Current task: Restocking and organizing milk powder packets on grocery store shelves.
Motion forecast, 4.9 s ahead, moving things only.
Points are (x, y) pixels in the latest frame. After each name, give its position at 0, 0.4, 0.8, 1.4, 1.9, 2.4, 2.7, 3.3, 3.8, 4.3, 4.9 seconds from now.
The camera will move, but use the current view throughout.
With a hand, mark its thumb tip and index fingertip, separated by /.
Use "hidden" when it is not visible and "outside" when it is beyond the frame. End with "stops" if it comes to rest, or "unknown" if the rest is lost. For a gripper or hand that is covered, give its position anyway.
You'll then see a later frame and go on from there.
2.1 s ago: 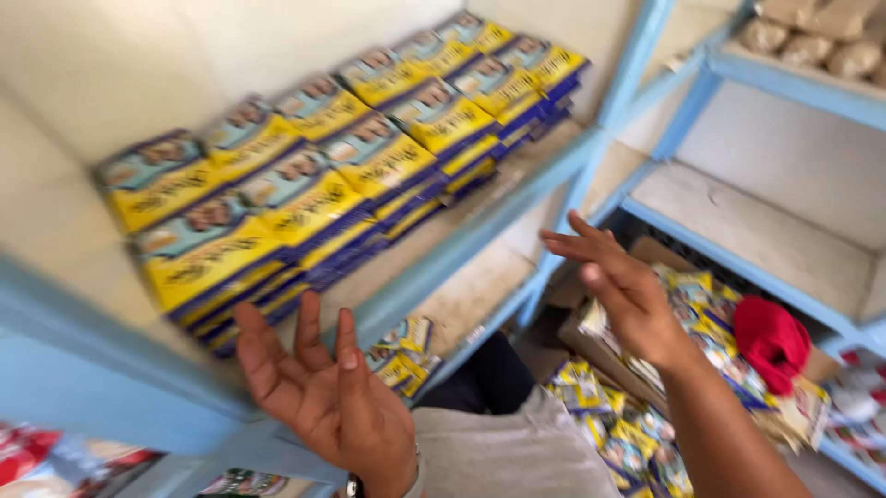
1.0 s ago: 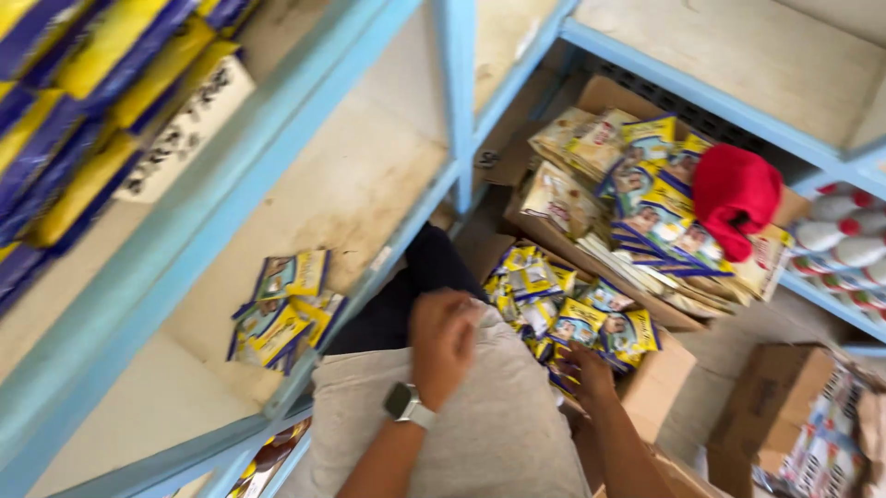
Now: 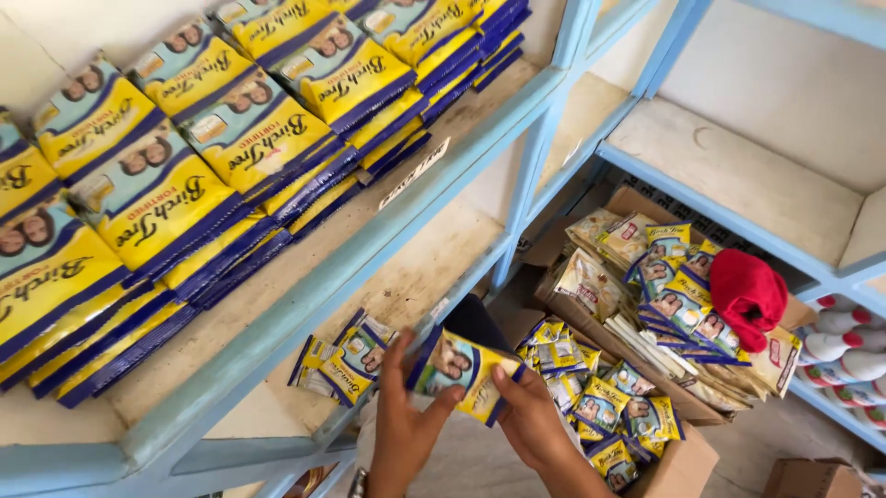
yellow and blue Birch Tree milk packet: (464, 373) (480, 384) (510, 429) (544, 374) (534, 40) outside outside outside outside hidden hidden
yellow and blue Birch Tree milk packet: (357, 360) (357, 360) (357, 360) (357, 360) (357, 360) hidden hidden hidden hidden hidden (385, 371)
left hand: (456, 386)/(410, 338) (482, 420)/(439, 359) (512, 495)/(526, 459) (540, 461)/(569, 419) (521, 94)/(529, 26) (487, 9)/outside outside outside outside unknown
right hand: (500, 365)/(482, 356) (519, 384)/(518, 371) (545, 420)/(542, 377) (599, 359)/(605, 323) (584, 99)/(590, 67) outside outside (493, 10)/outside (491, 11)/(483, 3) (561, 101)/(561, 84) (415, 399)/(413, 391)

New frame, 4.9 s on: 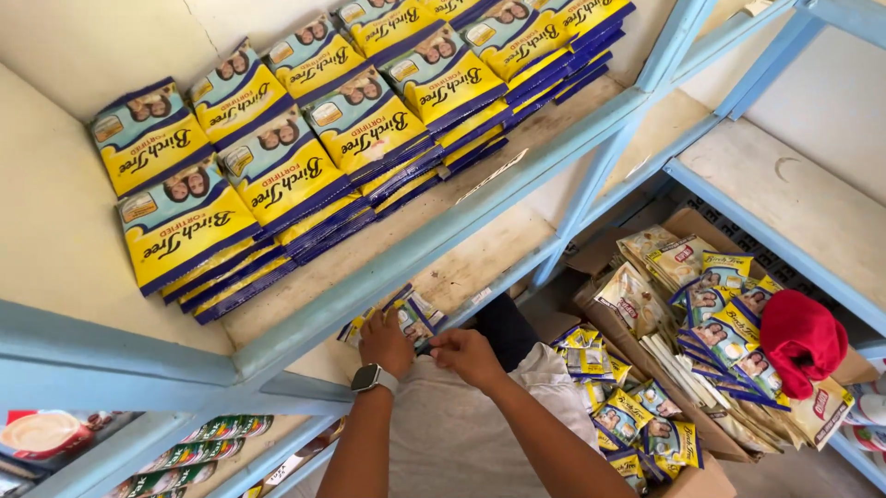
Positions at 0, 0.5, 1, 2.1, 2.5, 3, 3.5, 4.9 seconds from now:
yellow and blue Birch Tree milk packet: (411, 321) (408, 323) (464, 345) (646, 91) outside outside outside outside
left hand: (411, 337)/(390, 308) (415, 317)/(395, 318) (463, 347)/(445, 314) (618, 173)/(637, 108) (563, 1)/outside (570, 34)/(555, 13) outside (432, 336)/(437, 327)
right hand: (434, 352)/(433, 345) (435, 357)/(440, 348) (477, 352)/(490, 351) (672, 124)/(689, 89) outside (590, 5)/outside outside (491, 286)/(483, 275)

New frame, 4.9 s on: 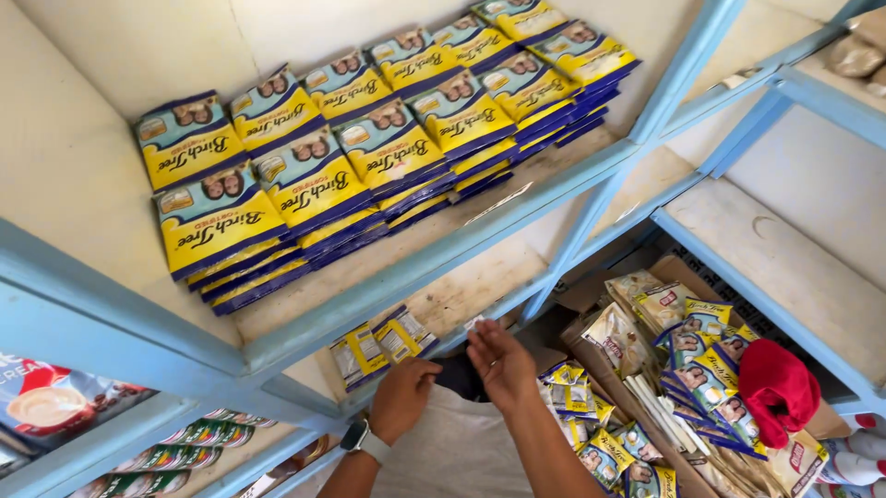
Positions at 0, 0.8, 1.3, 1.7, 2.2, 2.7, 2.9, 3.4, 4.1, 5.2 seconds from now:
yellow and blue Birch Tree milk packet: (401, 335) (410, 347) (462, 382) (477, 381) (480, 398) (490, 421) (494, 435) (595, 247) (540, 101) (532, 80)
left hand: (436, 380)/(442, 372) (417, 372)/(412, 368) (447, 372)/(441, 368) (464, 394)/(452, 354) (470, 410)/(470, 387) (482, 429)/(481, 399) (484, 437)/(485, 412) (584, 301)/(590, 235) (543, 156)/(549, 140) (491, 37)/(488, 40)
right hand: (495, 334)/(488, 323) (464, 373)/(456, 363) (461, 386)/(461, 366) (480, 386)/(478, 382) (491, 407)/(490, 394) (506, 431)/(504, 405) (516, 432)/(506, 419) (621, 315)/(637, 259) (576, 128)/(577, 108) (568, 127)/(569, 98)

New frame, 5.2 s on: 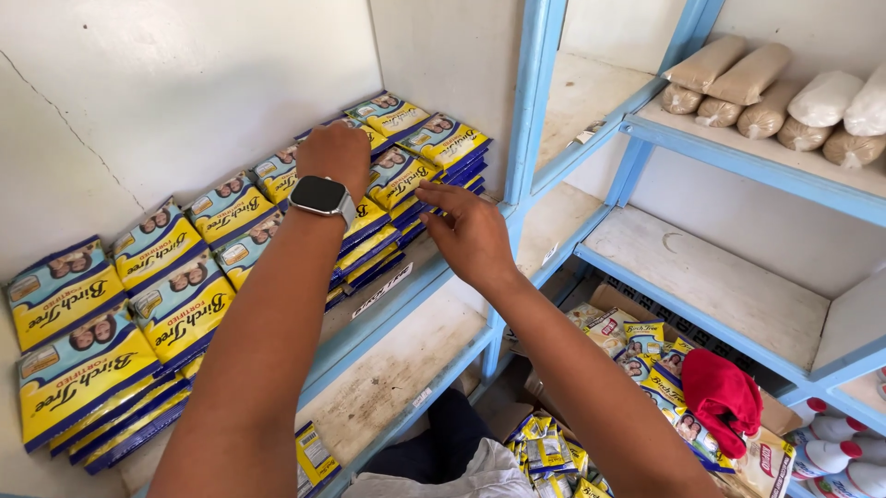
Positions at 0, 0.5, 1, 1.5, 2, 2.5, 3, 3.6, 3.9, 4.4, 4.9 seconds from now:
yellow and blue Birch Tree milk packet: (313, 458) (313, 458) (313, 458) (313, 458) (314, 472) (330, 455) (345, 437) outside outside (438, 471) (449, 368)
left hand: (351, 146)/(351, 148) (365, 186)/(386, 170) (400, 491)/(413, 472) outside/(380, 486) outside/(331, 473) (317, 440)/(303, 432) (335, 454)/(336, 432) outside/(415, 492) outside/(415, 448) outside/(425, 454) (430, 427)/(420, 351)
right hand: (424, 218)/(418, 193) (435, 258)/(428, 236) (418, 327)/(418, 302) (378, 317)/(375, 289) (420, 411)/(422, 390) (415, 487)/(410, 471) (421, 492)/(418, 474) (430, 480)/(434, 474) (459, 451)/(459, 441) (476, 468)/(486, 413) (510, 396)/(518, 355)

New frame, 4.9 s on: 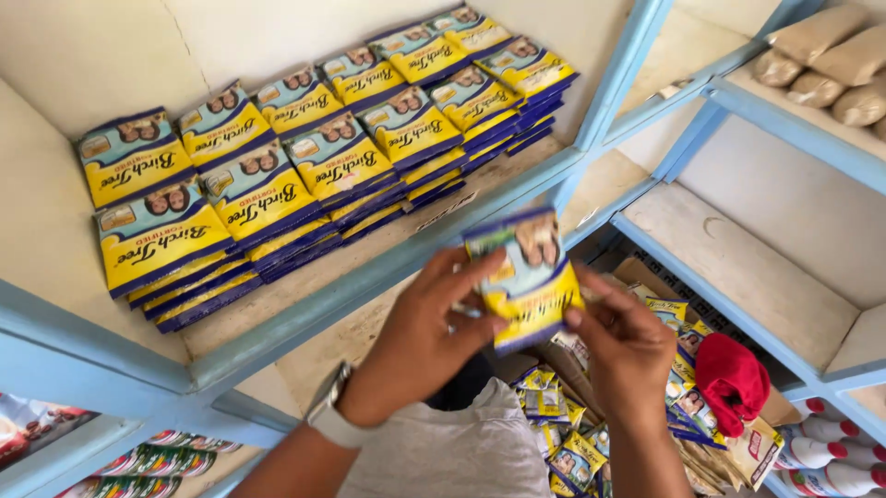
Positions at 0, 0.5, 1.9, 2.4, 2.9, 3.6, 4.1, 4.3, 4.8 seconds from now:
yellow and blue Birch Tree milk packet: (523, 279) (494, 86) (415, 44) (411, 49) (411, 49) hidden hidden hidden hidden
yellow and blue Birch Tree twin milk packet: (580, 465) (580, 465) (580, 465) (580, 465) (580, 465) (580, 465) (585, 472) (585, 476) (592, 440)
left hand: (501, 327)/(503, 256) (478, 106)/(479, 68) (481, 70)/(469, 46) (509, 102)/(482, 61) (553, 126)/(530, 54) (572, 463)/(576, 460) (586, 442)/(591, 437) (587, 441)/(591, 437) (588, 432)/(592, 426)
right hand: (567, 320)/(583, 284) (528, 117)/(515, 92) (499, 140)/(475, 102) (609, 370)/(614, 349) unknown

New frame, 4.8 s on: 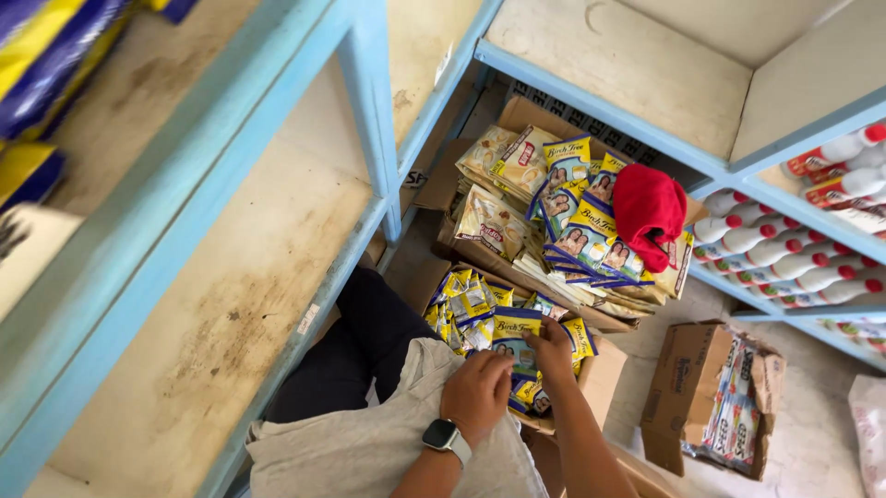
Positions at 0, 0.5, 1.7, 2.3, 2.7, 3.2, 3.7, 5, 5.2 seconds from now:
yellow and blue Birch Tree twin milk packet: (516, 339) (418, 424) (311, 495) outside outside (329, 494) outside (355, 457) (353, 487)
left hand: (508, 370)/(511, 359) (419, 430)/(427, 402) outside outside outside outside outside/(313, 494) outside outside
right hand: (523, 334)/(529, 324) (462, 479)/(456, 425) (368, 487)/(366, 449) outside outside (378, 480)/(368, 459) outside/(361, 451) outside/(387, 405) outside/(384, 387)

